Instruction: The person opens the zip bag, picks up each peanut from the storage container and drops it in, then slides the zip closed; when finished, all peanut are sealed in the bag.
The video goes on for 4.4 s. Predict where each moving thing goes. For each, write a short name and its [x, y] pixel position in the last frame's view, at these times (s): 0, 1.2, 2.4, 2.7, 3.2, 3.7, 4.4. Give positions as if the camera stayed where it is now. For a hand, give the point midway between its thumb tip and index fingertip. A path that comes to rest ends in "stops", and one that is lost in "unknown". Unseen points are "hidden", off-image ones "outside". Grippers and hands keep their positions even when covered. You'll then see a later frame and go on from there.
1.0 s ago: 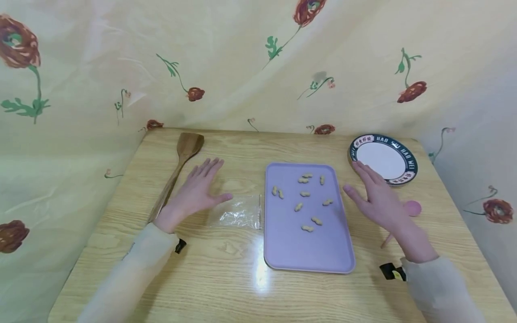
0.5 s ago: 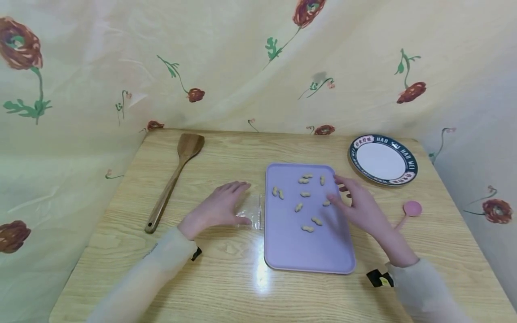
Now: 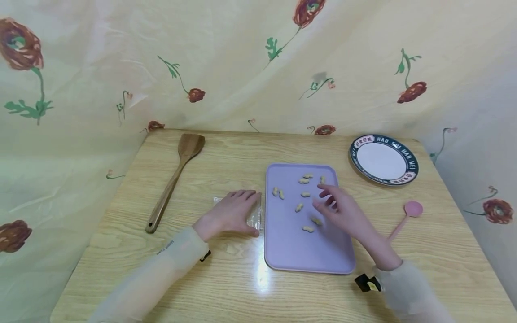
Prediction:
clear plastic zip bag: [253, 214] [256, 211] [273, 202] [276, 202] [276, 201] [270, 200] [265, 204]
left hand: [268, 213] [272, 208] [286, 200] [286, 200] [278, 187] [277, 198] [271, 200]
right hand: [324, 195] [300, 204] [285, 200] [285, 200] [284, 201] [278, 203] [273, 204]

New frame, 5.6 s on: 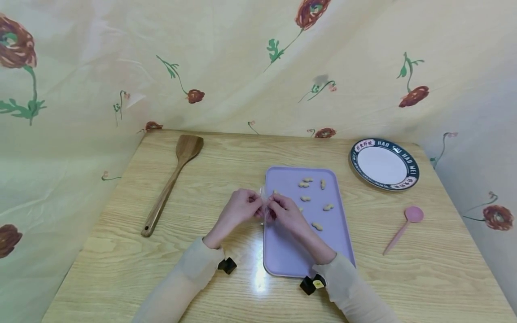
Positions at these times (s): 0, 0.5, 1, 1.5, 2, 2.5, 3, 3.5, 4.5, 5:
clear plastic zip bag: [263, 209] [262, 207] [262, 207] [261, 205] [259, 205] [261, 208] [260, 208] [260, 209] [258, 206] [251, 204]
left hand: [270, 205] [265, 203] [259, 203] [256, 206] [251, 209] [257, 206] [267, 196] [275, 205] [267, 202] [260, 200]
right hand: [275, 206] [278, 206] [279, 207] [282, 207] [282, 206] [282, 206] [282, 204] [281, 203] [280, 203] [303, 185]

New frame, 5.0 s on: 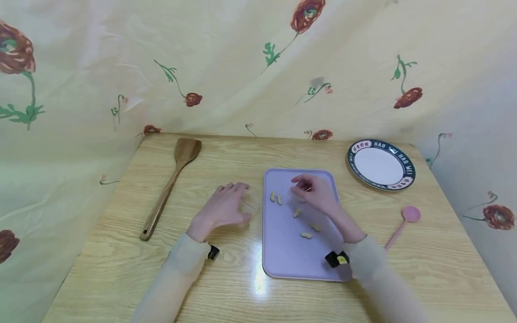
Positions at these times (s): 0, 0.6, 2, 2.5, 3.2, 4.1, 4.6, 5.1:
peanut in shell: [320, 185] [320, 185] [316, 187] [291, 189] [266, 202] [261, 206] hidden hidden
right hand: [301, 186] [329, 180] [324, 186] [299, 189] [273, 203] [269, 207] [280, 200] [327, 201]

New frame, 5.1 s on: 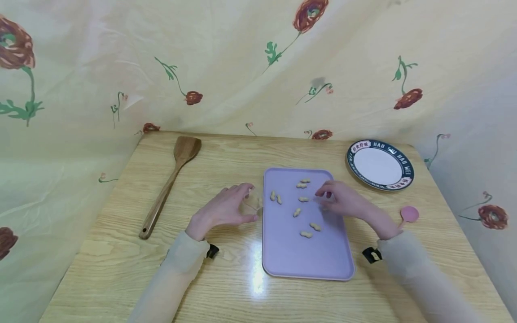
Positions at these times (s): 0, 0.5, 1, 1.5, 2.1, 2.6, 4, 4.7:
peanut in shell: [326, 208] [326, 208] [325, 208] [321, 201] [297, 190] [274, 193] [257, 210] hidden
right hand: [327, 201] [335, 209] [334, 210] [330, 202] [307, 192] [284, 195] [266, 210] [278, 199]

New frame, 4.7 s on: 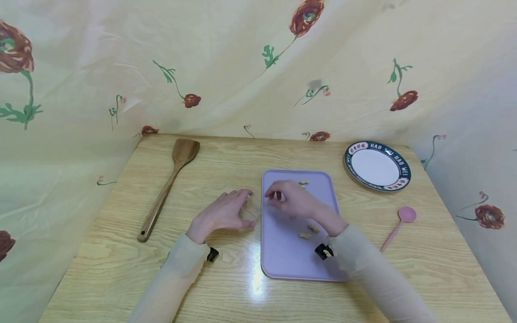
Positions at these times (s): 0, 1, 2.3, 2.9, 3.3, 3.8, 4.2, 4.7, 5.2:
peanut in shell: [303, 182] [303, 182] [305, 179] [293, 181] [274, 192] [260, 206] [255, 212] [254, 211] hidden
right hand: [276, 200] [315, 179] [316, 180] [302, 183] [285, 194] [271, 206] [266, 211] [265, 212] [271, 208]

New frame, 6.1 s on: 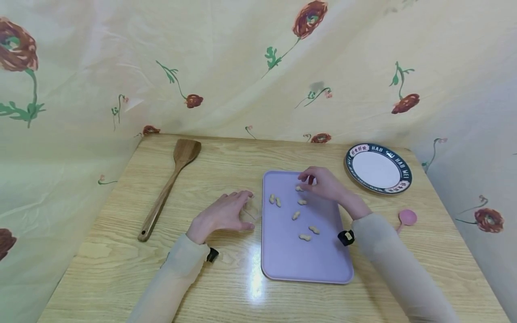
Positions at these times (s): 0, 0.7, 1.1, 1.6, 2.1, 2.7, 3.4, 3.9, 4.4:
peanut in shell: [299, 188] [300, 188] [301, 189] [302, 187] [290, 188] [267, 205] [256, 212] hidden hidden
right hand: [308, 184] [311, 190] [312, 189] [313, 189] [300, 191] [278, 206] [267, 215] [270, 213] [283, 202]

